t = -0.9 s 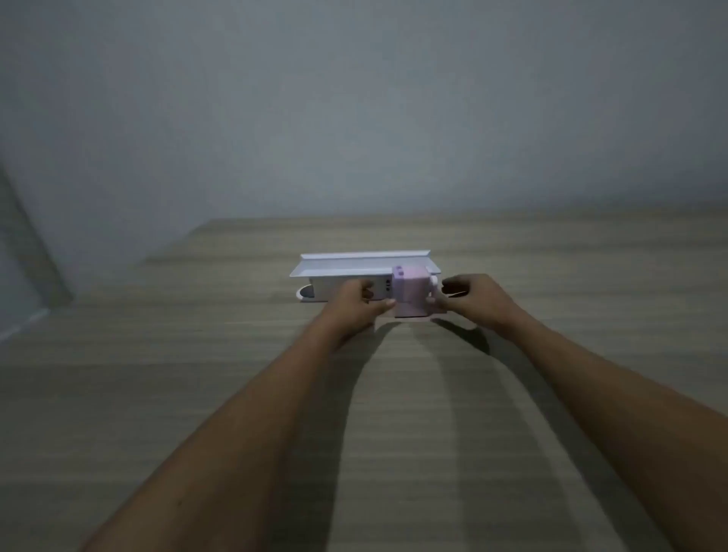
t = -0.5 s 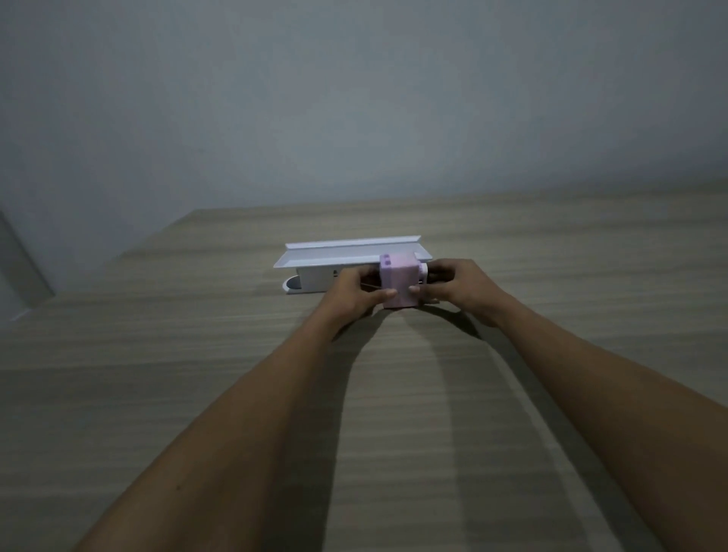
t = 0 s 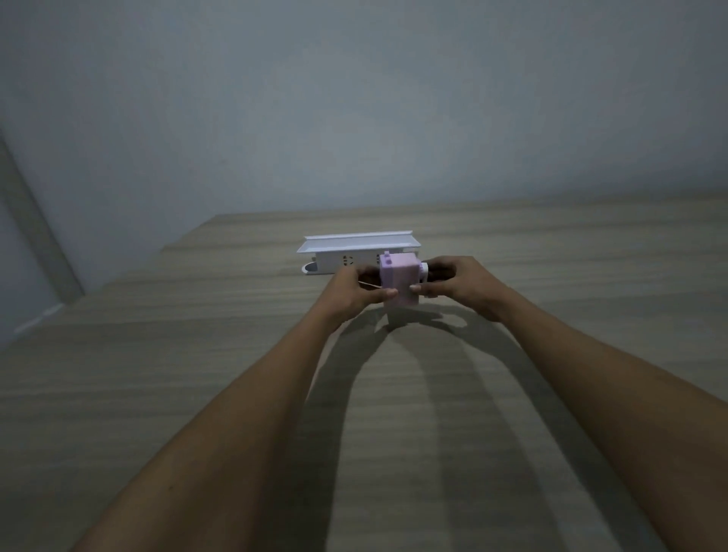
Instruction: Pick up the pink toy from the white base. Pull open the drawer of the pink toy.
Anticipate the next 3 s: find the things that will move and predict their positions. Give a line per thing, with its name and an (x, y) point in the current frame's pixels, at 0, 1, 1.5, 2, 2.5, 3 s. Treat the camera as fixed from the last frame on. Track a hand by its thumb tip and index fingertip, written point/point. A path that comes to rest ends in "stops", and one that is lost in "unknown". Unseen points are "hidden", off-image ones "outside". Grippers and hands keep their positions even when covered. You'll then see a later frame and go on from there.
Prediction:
pink toy pencil sharpener: (400, 279) (398, 339) (398, 341) (404, 363) stops
small translucent pink drawer: hidden hidden (356, 356) (361, 308) (604, 304) outside
left hand: (392, 297)/(388, 278) (386, 374)/(371, 334) (342, 379)/(329, 339) (346, 337)/(330, 291) (599, 329)/(554, 266) outside
right hand: (418, 295)/(416, 276) (412, 363)/(409, 328) (414, 368)/(412, 331) (428, 323)/(430, 273) (650, 347)/(621, 295) outside

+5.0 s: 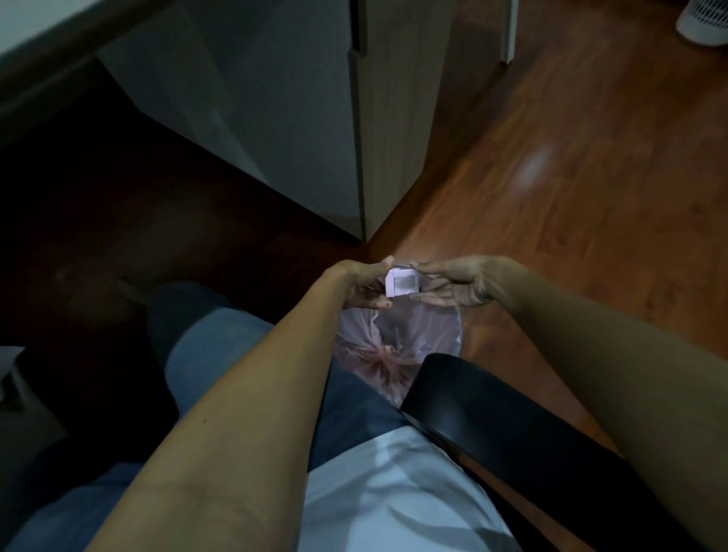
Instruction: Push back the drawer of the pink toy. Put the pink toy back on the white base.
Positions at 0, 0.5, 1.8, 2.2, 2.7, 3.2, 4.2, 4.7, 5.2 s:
small translucent pink drawer: (402, 282) (398, 253) hidden hidden hidden outside hidden hidden hidden
left hand: (395, 258)/(388, 287) (390, 265)/(378, 251) unknown

